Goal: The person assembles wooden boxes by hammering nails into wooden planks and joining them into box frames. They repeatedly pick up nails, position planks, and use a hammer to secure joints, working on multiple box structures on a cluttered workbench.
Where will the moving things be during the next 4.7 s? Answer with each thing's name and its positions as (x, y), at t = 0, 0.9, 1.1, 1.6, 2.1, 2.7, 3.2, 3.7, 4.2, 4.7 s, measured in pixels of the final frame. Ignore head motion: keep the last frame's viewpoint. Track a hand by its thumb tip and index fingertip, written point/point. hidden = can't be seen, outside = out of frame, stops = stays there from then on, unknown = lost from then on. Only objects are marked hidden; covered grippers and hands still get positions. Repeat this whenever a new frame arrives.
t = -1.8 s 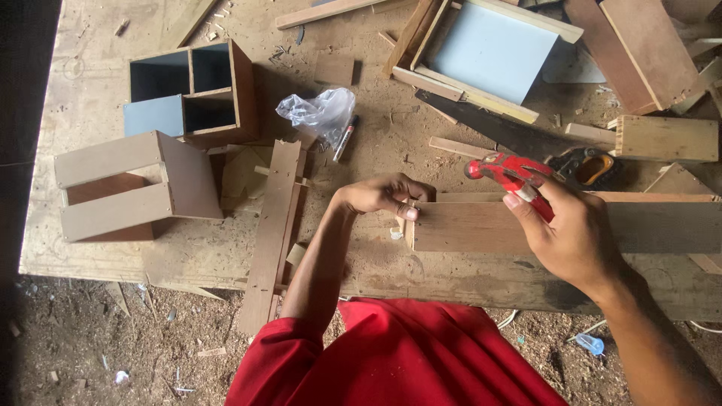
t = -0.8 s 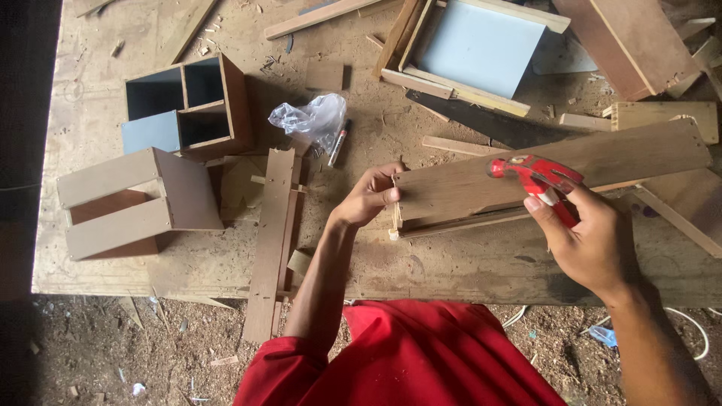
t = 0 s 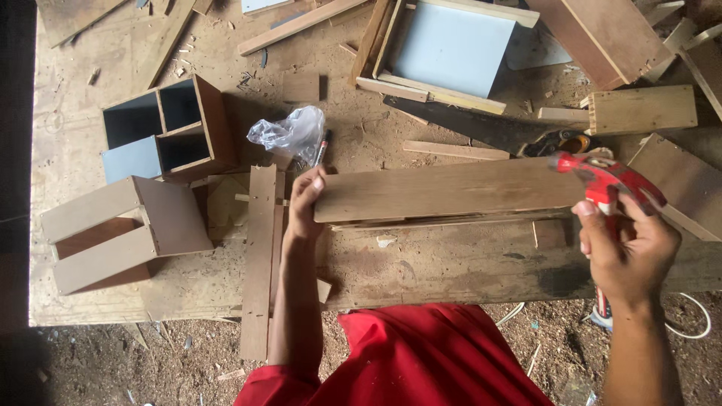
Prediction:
red claw hammer: (604, 209) (587, 215) (581, 213) (549, 179) (524, 156) (547, 256) (540, 260) (533, 247) (525, 232) (517, 232)
long wooden box frame: (463, 194) (417, 208) (414, 221) (427, 244) (422, 253) (444, 205) (445, 214) (452, 177) (444, 187) (425, 190)
left hand: (319, 187)/(320, 194) (269, 186)/(274, 202) (252, 177)/(275, 174) (300, 155)/(322, 168) (312, 197)/(328, 193) (292, 216)/(310, 201) (293, 204)/(305, 189) (303, 191)/(310, 180) (327, 175)/(328, 171) (327, 189)/(319, 170)
right hand: (583, 203)/(584, 197) (549, 223)/(578, 182) (540, 208)/(576, 179) (505, 147)/(530, 143) (507, 183)/(499, 165) (518, 190)/(517, 191) (522, 192)/(522, 198) (535, 187)/(527, 202) (541, 200)/(531, 203) (537, 184)/(513, 194)

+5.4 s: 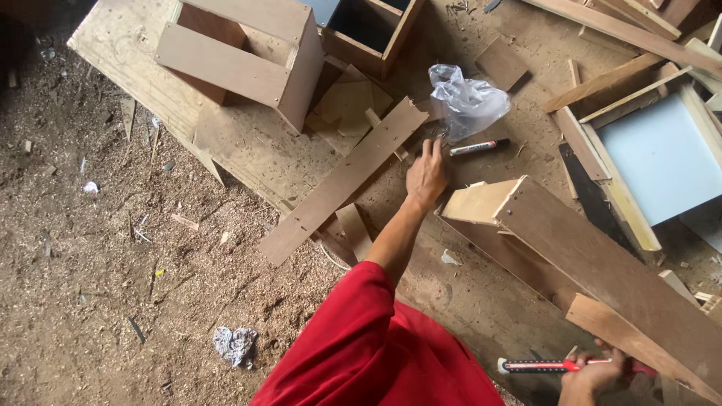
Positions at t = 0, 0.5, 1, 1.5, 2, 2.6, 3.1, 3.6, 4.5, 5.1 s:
red claw hammer: (575, 365) (540, 367) (568, 362) (579, 369) (571, 364) (639, 403) outside outside outside outside
long wooden box frame: (592, 282) (592, 282) (592, 282) (592, 282) (592, 282) (589, 282) (577, 267) (587, 276) (574, 270) (576, 272)
left hand: (437, 171)/(438, 138) (440, 149)/(440, 137) (417, 244)/(415, 240) outside outside outside outside outside outside outside
right hand: (633, 335)/(610, 337) (569, 333)/(585, 343) (587, 334)/(610, 341) (586, 336)/(599, 337) (576, 331)/(591, 331) (644, 392)/(652, 380) outside outside outside outside

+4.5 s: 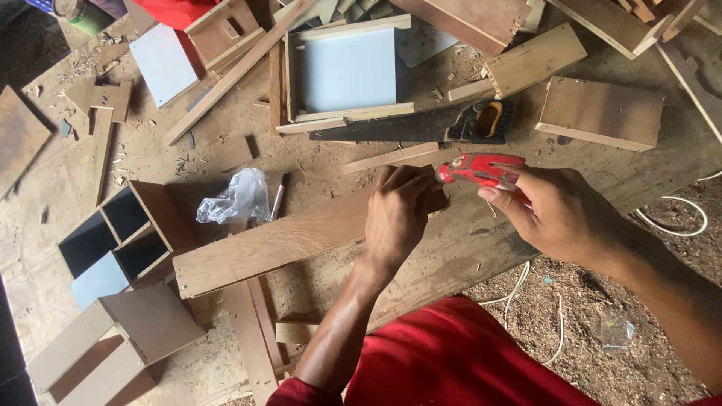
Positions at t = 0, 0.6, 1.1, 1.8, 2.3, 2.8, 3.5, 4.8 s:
red claw hammer: (492, 175) (489, 176) (504, 163) (493, 170) (492, 181) (502, 170) (497, 172) (483, 186)
left hand: (432, 185)/(436, 173) (441, 195)/(439, 183) (443, 201)/(442, 187) (440, 196)/(442, 184) (445, 196)/(445, 189) (444, 197)/(445, 190) (437, 199)/(439, 162) (426, 199)/(436, 148)
right hand: (490, 199)/(490, 190) (489, 201)/(490, 188) (491, 189)/(485, 168) (487, 195)/(490, 188) (496, 204)/(495, 193) (493, 196)/(511, 202) (491, 187)/(492, 181) (482, 202)/(496, 208)

